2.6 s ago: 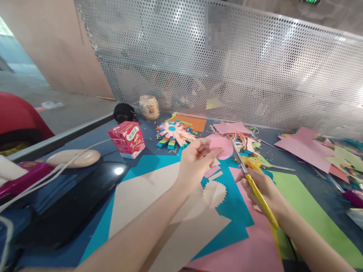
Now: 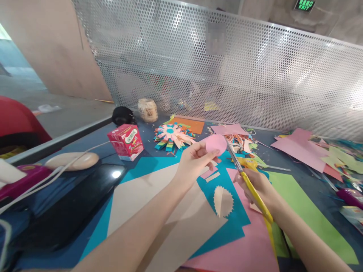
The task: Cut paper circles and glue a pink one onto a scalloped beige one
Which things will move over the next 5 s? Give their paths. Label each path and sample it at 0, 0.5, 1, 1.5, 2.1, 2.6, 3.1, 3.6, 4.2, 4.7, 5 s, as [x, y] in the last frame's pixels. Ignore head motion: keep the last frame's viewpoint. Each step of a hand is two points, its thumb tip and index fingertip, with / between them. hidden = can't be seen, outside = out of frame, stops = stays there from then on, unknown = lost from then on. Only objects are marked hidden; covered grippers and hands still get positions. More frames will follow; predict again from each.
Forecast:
left hand: [222, 150]/[216, 150] [229, 157]/[222, 155] [221, 150]/[213, 152] [221, 151]/[215, 155] [218, 150]/[212, 152] [214, 145]/[209, 146] [212, 144]/[209, 145] [213, 145]/[210, 147] [213, 146]/[211, 148] [222, 150]/[213, 147] [219, 150]/[214, 151]

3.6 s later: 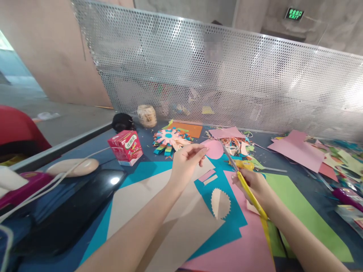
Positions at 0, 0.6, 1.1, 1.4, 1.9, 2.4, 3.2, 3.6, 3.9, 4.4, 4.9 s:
left hand: [209, 149]/[207, 151] [209, 150]/[207, 151] [217, 153]/[210, 151] [214, 153]/[210, 154] [215, 154]/[210, 156] [212, 151]/[208, 151] [208, 147]/[204, 149] [210, 150]/[207, 151] [206, 147]/[204, 148] [208, 149]/[206, 150] [213, 152]/[209, 152]

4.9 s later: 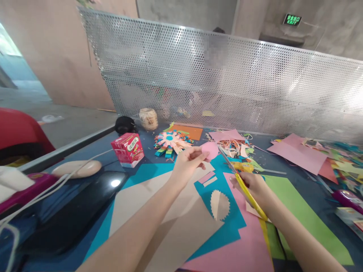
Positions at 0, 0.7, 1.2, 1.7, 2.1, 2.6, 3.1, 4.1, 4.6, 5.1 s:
pink paper circle: [210, 150] [211, 150] [212, 152] [210, 152] [210, 152] [212, 152] [210, 152] [216, 162] [220, 160] [215, 155]
left hand: [212, 154]/[208, 154] [212, 152]/[208, 154] [212, 154]/[208, 156] [208, 150]/[205, 152] [207, 149]/[205, 151] [209, 151]/[206, 152] [208, 150]/[206, 152] [215, 157]/[209, 156] [220, 161]/[213, 160] [215, 157]/[210, 158]
right hand: [228, 177]/[238, 189] [228, 177]/[237, 190] [228, 177]/[240, 189] [228, 177]/[241, 189] [227, 178]/[240, 190] [227, 178]/[237, 190] [226, 178]/[235, 191] [230, 169]/[235, 181] [230, 172]/[231, 180] [229, 180]/[236, 187]

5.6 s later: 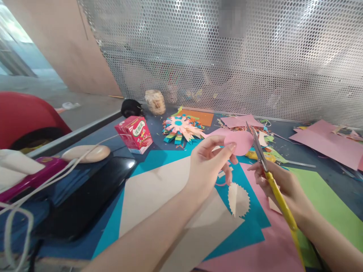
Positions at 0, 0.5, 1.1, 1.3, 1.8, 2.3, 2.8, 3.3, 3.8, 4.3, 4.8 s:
right hand: [254, 175]/[259, 182] [254, 176]/[259, 182] [255, 176]/[263, 185] [254, 176]/[252, 178] [257, 177]/[253, 179] [255, 174]/[259, 185] [256, 176]/[257, 183] [256, 176]/[259, 184] stops

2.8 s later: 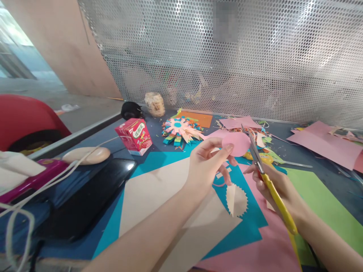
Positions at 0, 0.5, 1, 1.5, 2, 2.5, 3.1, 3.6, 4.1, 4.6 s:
pink paper circle: [236, 144] [238, 144] [237, 144] [236, 144] [237, 144] [235, 143] [235, 143] [232, 142] [228, 140] [228, 140]
left hand: [242, 147]/[231, 148] [243, 149]/[232, 149] [242, 147]/[232, 149] [240, 147]/[230, 149] [241, 148]/[231, 150] [231, 141]/[228, 146] [232, 140]/[228, 145] [228, 138]/[226, 141] [225, 135]/[222, 137] [225, 135]/[222, 138]

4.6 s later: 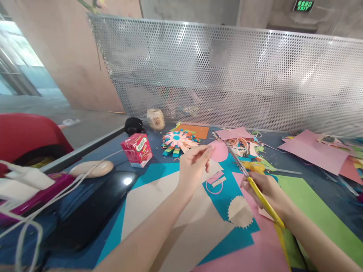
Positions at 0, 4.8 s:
pink paper circle: [218, 151] [236, 174]
yellow-handled scissors: [251, 182] [246, 176]
left hand: [215, 147]/[214, 150] [239, 177]/[236, 171]
right hand: [239, 181]/[244, 191] [239, 178]/[252, 178]

